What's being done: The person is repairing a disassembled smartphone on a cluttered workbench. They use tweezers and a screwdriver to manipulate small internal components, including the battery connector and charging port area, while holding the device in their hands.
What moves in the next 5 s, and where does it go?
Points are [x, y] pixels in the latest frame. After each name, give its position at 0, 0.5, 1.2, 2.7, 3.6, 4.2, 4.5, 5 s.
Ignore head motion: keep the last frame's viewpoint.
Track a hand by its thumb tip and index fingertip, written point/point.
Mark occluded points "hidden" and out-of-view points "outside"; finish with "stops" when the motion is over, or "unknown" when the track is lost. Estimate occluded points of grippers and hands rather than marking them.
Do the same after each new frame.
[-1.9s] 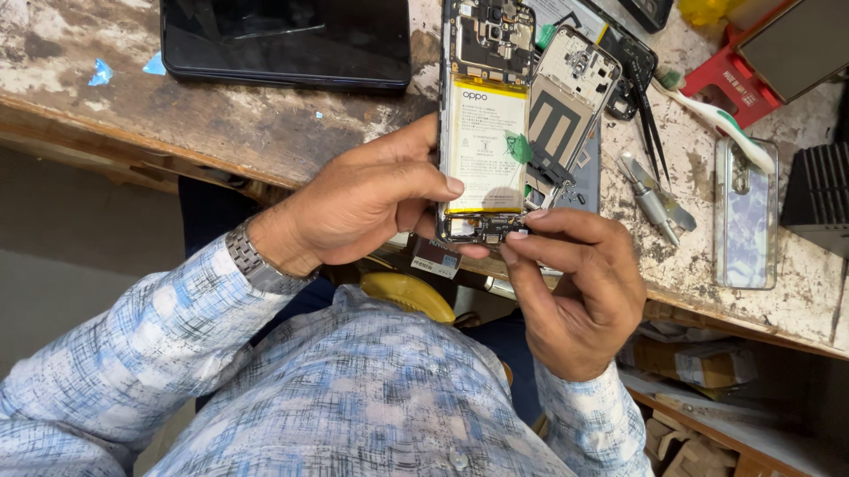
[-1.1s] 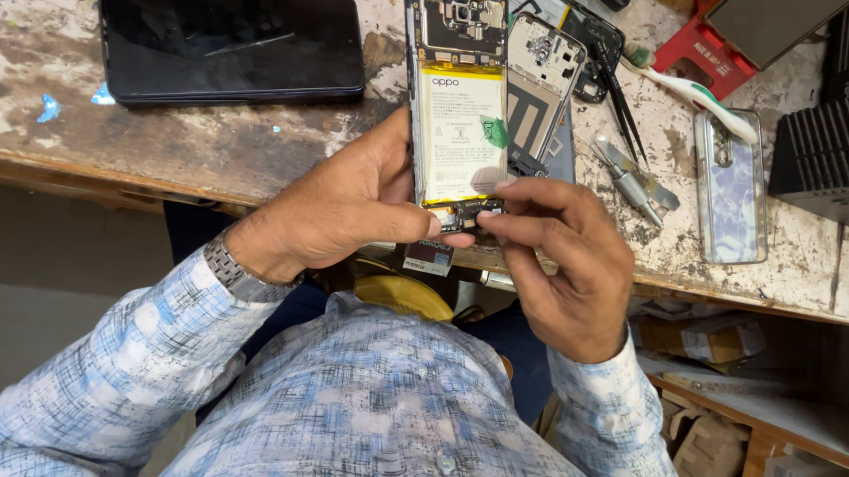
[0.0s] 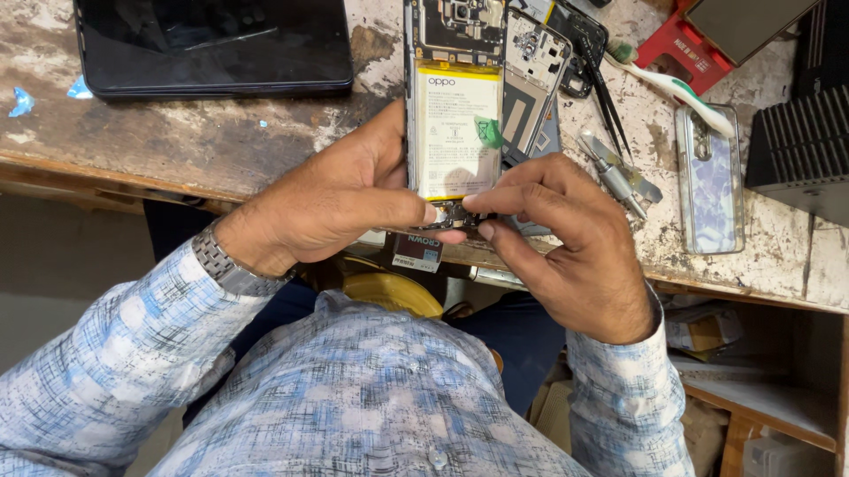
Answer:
opened OPPO smartphone: [455, 103] [452, 103] [455, 105] [467, 107] [468, 103] [472, 108] stops
black tweezers: [605, 103] [605, 103] [605, 103] [605, 103] [605, 103] [768, 168] [604, 218] [558, 226]
left hand: [424, 209]/[459, 96] [422, 210]/[455, 85] [411, 197]/[451, 93] [422, 219]/[469, 105] [420, 215]/[465, 92] [419, 227]/[468, 96] [423, 239]/[465, 95] [418, 237]/[464, 96]
right hand: [487, 226]/[472, 198] [481, 233]/[478, 199] [481, 237]/[480, 201] [479, 245]/[483, 206] [619, 128]/[627, 99] [694, 164]/[744, 148] [548, 219]/[592, 205] [518, 226]/[560, 214]

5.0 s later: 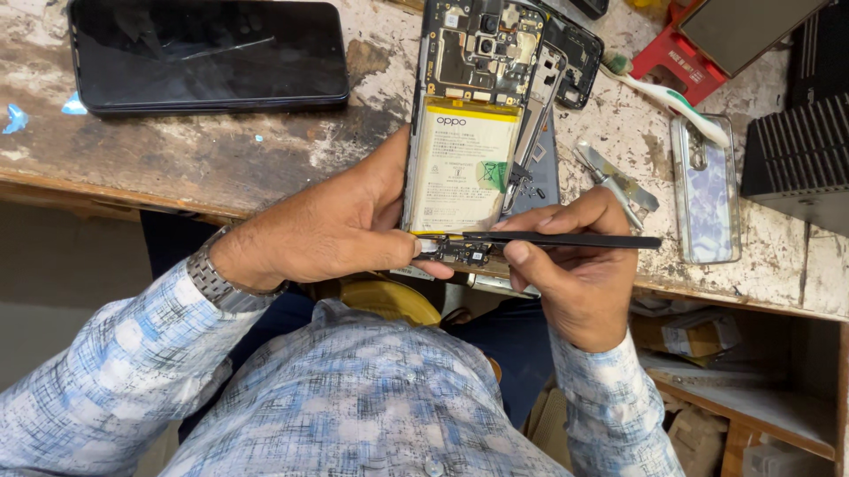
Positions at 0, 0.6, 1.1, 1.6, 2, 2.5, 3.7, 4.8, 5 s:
opened OPPO smartphone: [467, 130] [465, 128] [457, 122] [455, 118] [454, 110] [446, 103] [454, 97] stops
black tweezers: [557, 240] [569, 251] [530, 271] [544, 251] [564, 224] [550, 235] [556, 224] [565, 227] [565, 228]
left hand: [417, 253]/[461, 112] [414, 241]/[460, 121] [412, 230]/[446, 104] [416, 224]/[453, 115] [440, 232]/[450, 121] [434, 217]/[435, 99] [448, 209]/[447, 106] [417, 218]/[450, 111] [408, 221]/[448, 114]
right hand: [517, 240]/[558, 227] [531, 244]/[559, 231] [465, 251]/[494, 251] [466, 249]/[518, 225] [469, 249]/[535, 195] [480, 231]/[523, 199] [490, 212]/[536, 194] [506, 209]/[552, 196] [505, 208]/[550, 195]

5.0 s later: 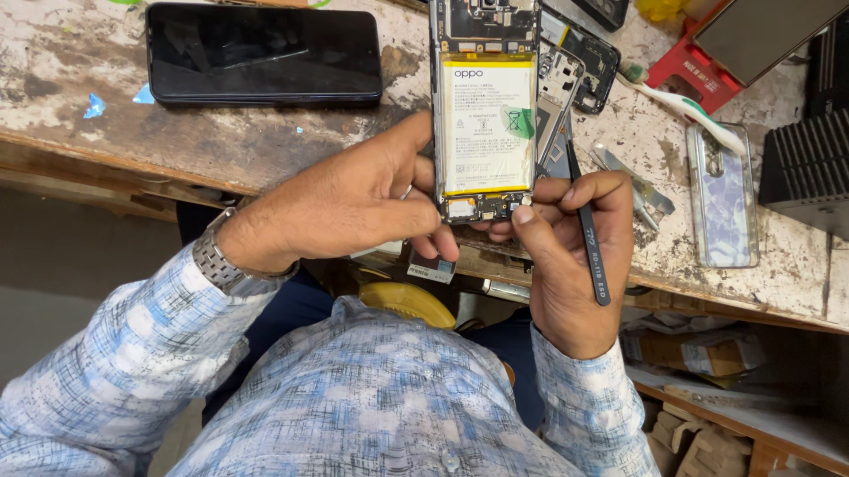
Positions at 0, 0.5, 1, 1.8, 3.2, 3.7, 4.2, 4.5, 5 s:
opened OPPO smartphone: [487, 98] [481, 101] [476, 96] [475, 97] [482, 102] [482, 105] [492, 91] [489, 92] [504, 101]
black tweezers: [586, 223] [580, 223] [579, 221] [561, 215] [552, 209] [551, 211] [589, 221] [599, 213] [601, 207]
left hand: [435, 214]/[475, 116] [441, 216]/[469, 120] [441, 209]/[470, 121] [457, 210]/[462, 119] [474, 216]/[465, 137] [469, 225]/[452, 158] [477, 211]/[480, 110] [473, 212]/[478, 111] [467, 222]/[491, 116]
right hand: [526, 207]/[571, 195] [518, 209]/[566, 194] [517, 208]/[565, 195] [504, 213]/[542, 195] [491, 204]/[531, 187] [491, 210]/[529, 191] [536, 211]/[570, 196] [547, 201]/[578, 189] [534, 212]/[579, 192]

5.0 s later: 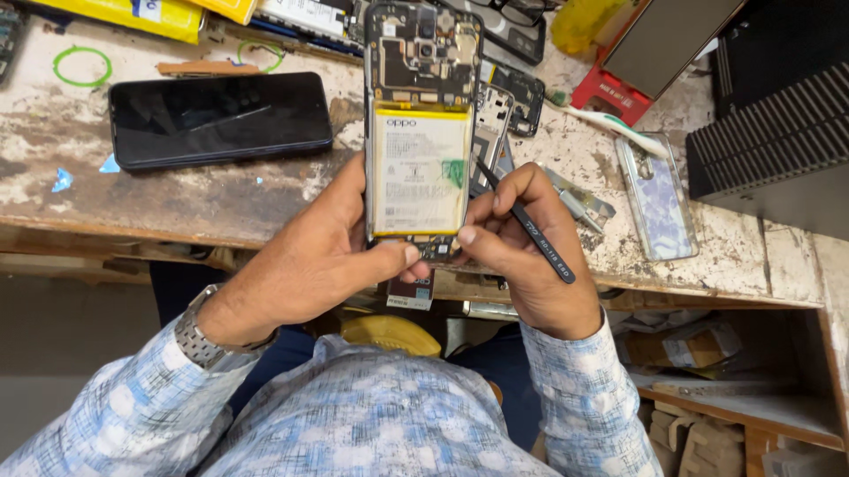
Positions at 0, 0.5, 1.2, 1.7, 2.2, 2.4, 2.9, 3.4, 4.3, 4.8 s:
opened OPPO smartphone: [421, 138] [440, 172] [413, 154] [420, 155] [421, 150] [400, 142] [406, 141] [432, 177] [415, 256] [400, 263]
black tweezers: [524, 219] [547, 195] [515, 236] [496, 234] [492, 236] [508, 232] [512, 234] [588, 208] [578, 230] [549, 264]
left hand: [404, 249]/[414, 152] [407, 279]/[435, 182] [397, 255]/[403, 162] [405, 267]/[393, 185] [411, 258]/[403, 174] [403, 248]/[399, 164] [413, 251]/[411, 164] [328, 150]/[377, 120] [414, 226]/[432, 213] [410, 209]/[425, 206]
right hand: [467, 232]/[503, 208] [488, 205]/[529, 181] [457, 241]/[492, 222] [436, 252]/[470, 217] [436, 249]/[469, 215] [457, 242]/[487, 214] [459, 231]/[493, 216] [531, 217]/[570, 194] [535, 222]/[554, 212] [526, 234]/[522, 228]

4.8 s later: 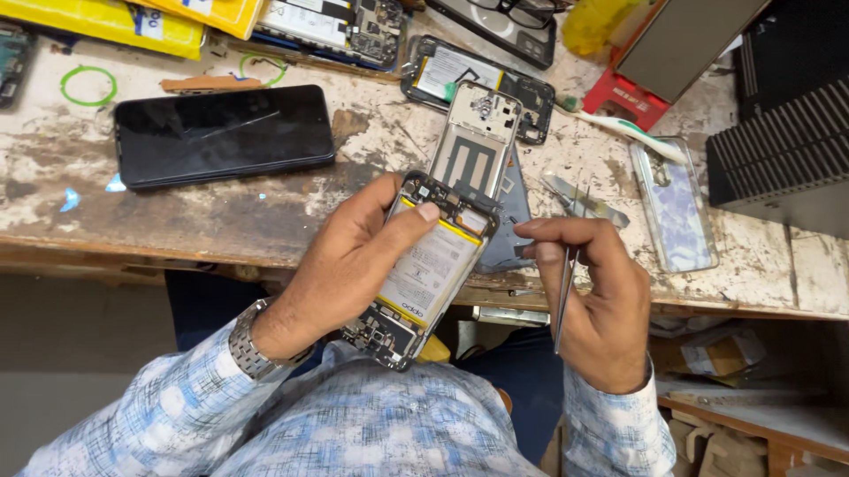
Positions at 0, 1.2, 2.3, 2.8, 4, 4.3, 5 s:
opened OPPO smartphone: [417, 272] [410, 268] [394, 296] [410, 283] [360, 172] [366, 174] [374, 176]
black tweezers: [569, 272] [617, 173] [597, 186] stops
small black plastic cover plate: [476, 200] [476, 200] [476, 200] [476, 200] [482, 195] [387, 252] [350, 277]
left hand: [426, 218]/[442, 214] [419, 215]/[420, 214] [427, 255]/[413, 247] [439, 253]/[428, 204] [381, 189]/[374, 142] [379, 190]/[378, 147] [383, 191]/[382, 147]
right hand: [545, 243]/[541, 236] [600, 189]/[631, 193] [444, 237]/[448, 215] [482, 250]/[481, 208] [497, 195]/[498, 177] [456, 253]/[440, 238] [424, 286]/[383, 268]

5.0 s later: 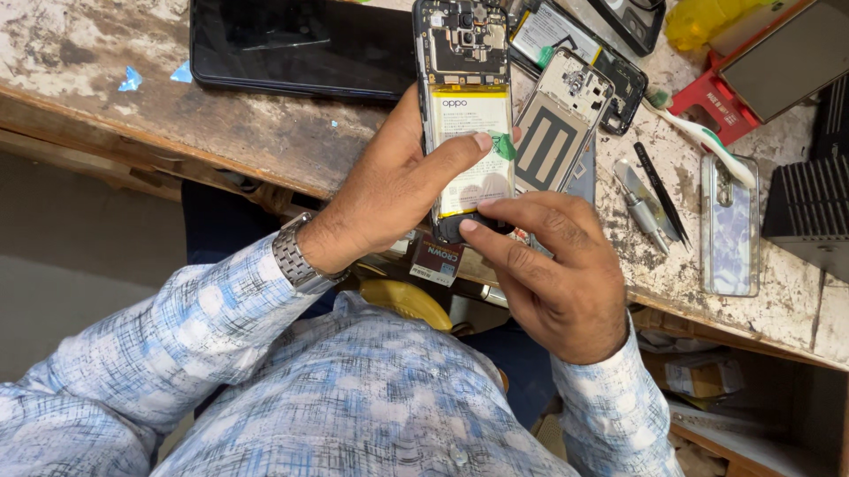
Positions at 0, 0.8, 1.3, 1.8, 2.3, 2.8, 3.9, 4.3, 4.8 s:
opened OPPO smartphone: [467, 123] [466, 111] [502, 119] [491, 78] [490, 89] [483, 98] [494, 106] [482, 93] [510, 85]
small black plastic cover plate: [467, 227] [483, 217] [530, 228] [533, 197] [513, 203] [501, 201] [509, 207] [504, 199] [524, 189]
small silver screwdriver: [647, 223] [647, 223] [647, 223] [647, 223] [652, 226] [685, 242] [689, 258] [669, 277] [594, 251]
left hand: [475, 142]/[482, 92] [477, 130]/[482, 84] [483, 227]/[495, 127] [482, 197]/[489, 87] [473, 203]/[470, 105] [469, 171]/[471, 84] [479, 161]/[495, 85] [467, 143]/[478, 92] [497, 140]/[501, 61]
right hand: [491, 253]/[464, 225] [522, 233]/[574, 195] [510, 227]/[533, 183] [590, 257]/[601, 243] [646, 225]/[668, 212] [702, 235]/[767, 216] [727, 268]/[751, 246] [652, 255]/[659, 242] [577, 222]/[589, 213]

